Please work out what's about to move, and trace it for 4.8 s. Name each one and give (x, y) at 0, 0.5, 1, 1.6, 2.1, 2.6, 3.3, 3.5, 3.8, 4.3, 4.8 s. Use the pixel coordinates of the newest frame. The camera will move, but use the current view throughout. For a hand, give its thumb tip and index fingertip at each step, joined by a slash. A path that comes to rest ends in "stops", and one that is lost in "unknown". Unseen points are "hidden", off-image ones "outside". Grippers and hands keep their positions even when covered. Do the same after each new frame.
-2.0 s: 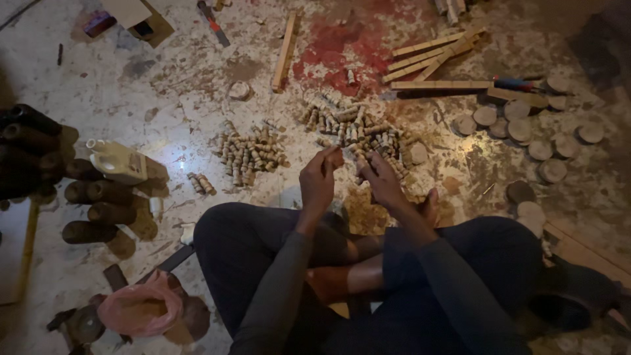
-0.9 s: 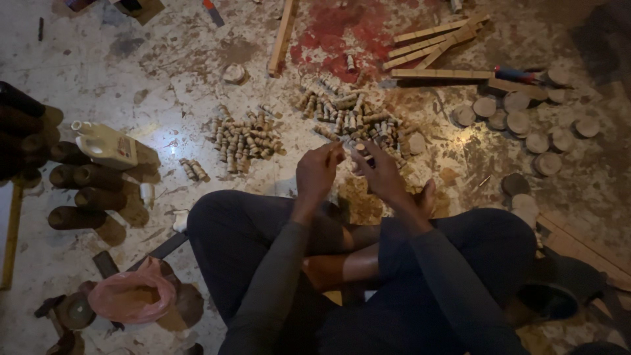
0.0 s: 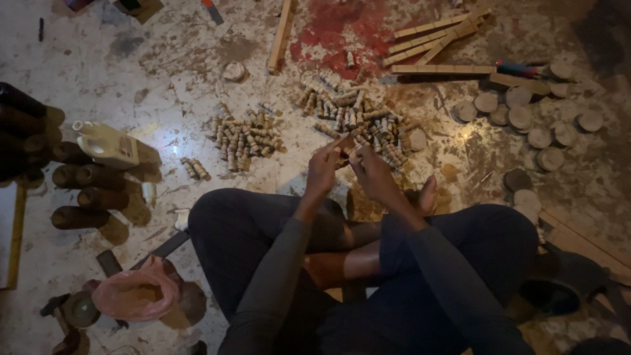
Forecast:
small piece of brown sandpaper: (344, 143) (344, 146) (344, 146) (344, 146) (339, 144) (337, 147) (333, 145) (336, 145) (332, 147) (332, 147) (333, 153)
left hand: (339, 145)/(342, 137) (346, 145)/(352, 137) (343, 145)/(349, 143) (343, 144)/(348, 135) (340, 144)/(344, 136) (337, 146)/(341, 138) (334, 142)/(337, 134) (337, 144)/(341, 138) (332, 143)/(337, 138) (332, 143)/(340, 141) (331, 142)/(338, 152)
right hand: (352, 161)/(359, 159) (351, 151)/(356, 162) (354, 150)/(349, 166) (356, 152)/(351, 164) (353, 152)/(360, 140) (354, 157)/(356, 152) (354, 155)/(354, 154) (354, 153)/(352, 157) (351, 157)/(355, 151) (352, 162)/(356, 158) (349, 163)/(352, 153)

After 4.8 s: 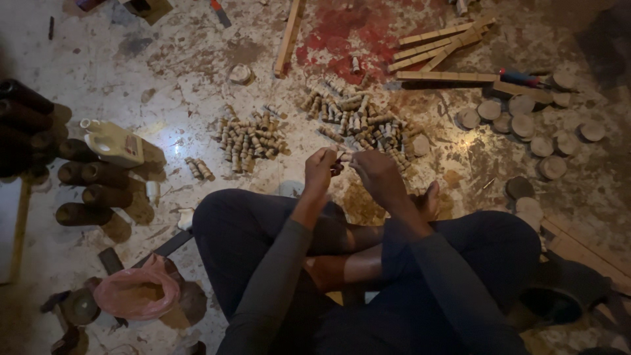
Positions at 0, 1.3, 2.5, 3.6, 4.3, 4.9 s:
small piece of brown sandpaper: (336, 157) (359, 156) (351, 156) (349, 158) stops
small turned wooden piece: (346, 158) (370, 156) (359, 156) (356, 161) stops
left hand: (335, 145)/(341, 155) (363, 168)/(365, 152) (351, 152)/(356, 153) (348, 153)/(355, 159) (350, 154)/(353, 157) (345, 147)/(354, 155)
right hand: (352, 167)/(355, 157) (380, 146)/(378, 166) (365, 150)/(364, 151) (364, 155)/(363, 164) stops

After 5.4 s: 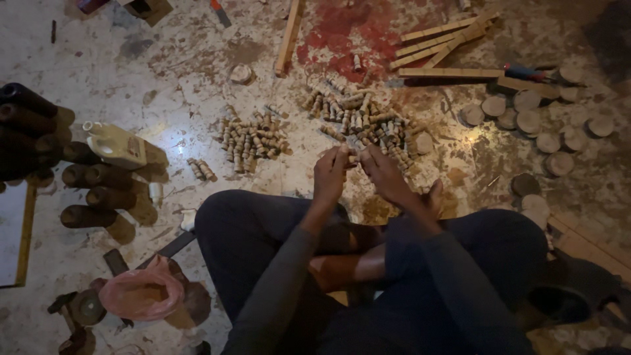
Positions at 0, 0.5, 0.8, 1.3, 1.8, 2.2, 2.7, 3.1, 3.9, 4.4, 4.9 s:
small piece of brown sandpaper: (347, 152) (348, 154) (349, 154) (348, 154) (347, 153) (347, 154) (341, 149) (325, 136) (345, 148) (354, 150) (351, 149)
small turned wooden piece: (354, 158) (356, 160) (357, 158) (356, 159) (355, 159) (355, 159) (353, 155) (380, 183) hidden hidden hidden
small turned wooden piece: hidden hidden hidden hidden hidden hidden hidden (369, 141) (358, 154) stops
left hand: (344, 145)/(354, 151) (344, 146)/(354, 153) (349, 148)/(354, 159) (346, 148)/(350, 154) (346, 148)/(354, 159) (348, 149)/(353, 159) (338, 146)/(350, 150) (322, 140)/(323, 132) (344, 152)/(349, 141) (351, 155)/(360, 146) (352, 152)/(358, 144)
right hand: (365, 154)/(364, 161) (364, 155)/(366, 161) (367, 155)/(367, 164) (365, 155)/(366, 162) (364, 155)/(363, 163) (366, 154)/(367, 165) (364, 155)/(360, 151) (383, 143)/(376, 140) (356, 159)/(361, 153) (368, 160)/(361, 163) (363, 164)/(368, 159)

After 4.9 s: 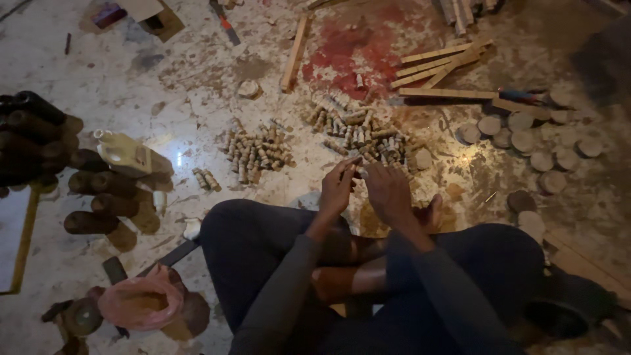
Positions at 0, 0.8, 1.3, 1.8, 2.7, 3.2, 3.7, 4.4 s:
small piece of brown sandpaper: (352, 163) (353, 165) (348, 169) (345, 169) (346, 166) (336, 164) stops
left hand: (353, 166)/(359, 158) (352, 166)/(358, 160) (347, 166)/(351, 171) (345, 167)/(349, 166) (347, 162)/(349, 160) (339, 161)/(341, 161) (339, 162)/(340, 160) (343, 161)/(348, 163)
right hand: (364, 177)/(369, 173) (365, 176)/(359, 181) (357, 182)/(359, 178) (356, 179)/(361, 175) (356, 171)/(355, 184) (350, 178)/(357, 173) (355, 178)/(358, 174) (360, 171)/(359, 173)

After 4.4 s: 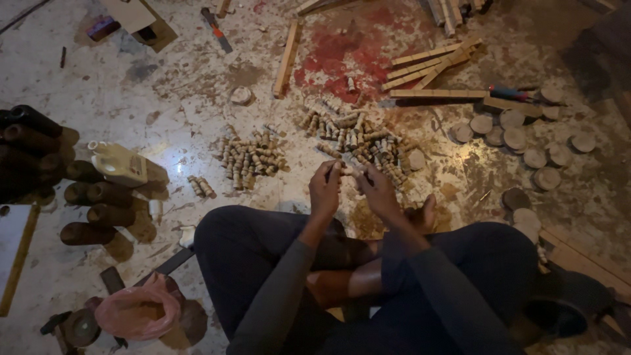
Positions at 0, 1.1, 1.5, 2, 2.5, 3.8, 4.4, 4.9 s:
small turned wooden piece: (348, 172) (348, 173) (349, 174) (350, 176) (351, 174) (376, 200) hidden hidden
small turned wooden piece: hidden hidden hidden hidden hidden (370, 163) (358, 171) (353, 174)
left hand: (337, 164)/(343, 166) (336, 166)/(338, 163) (337, 164)/(340, 164) (338, 164)/(339, 164) (341, 166)/(343, 173) (323, 163)/(326, 155) (344, 172)/(351, 158) (347, 175)/(352, 168)
right hand: (355, 173)/(355, 175) (351, 180)/(356, 169) (354, 176)/(354, 174) (354, 179)/(352, 174) (354, 174)/(360, 184) (363, 166)/(369, 158) (359, 180)/(361, 168) (357, 182)/(355, 173)

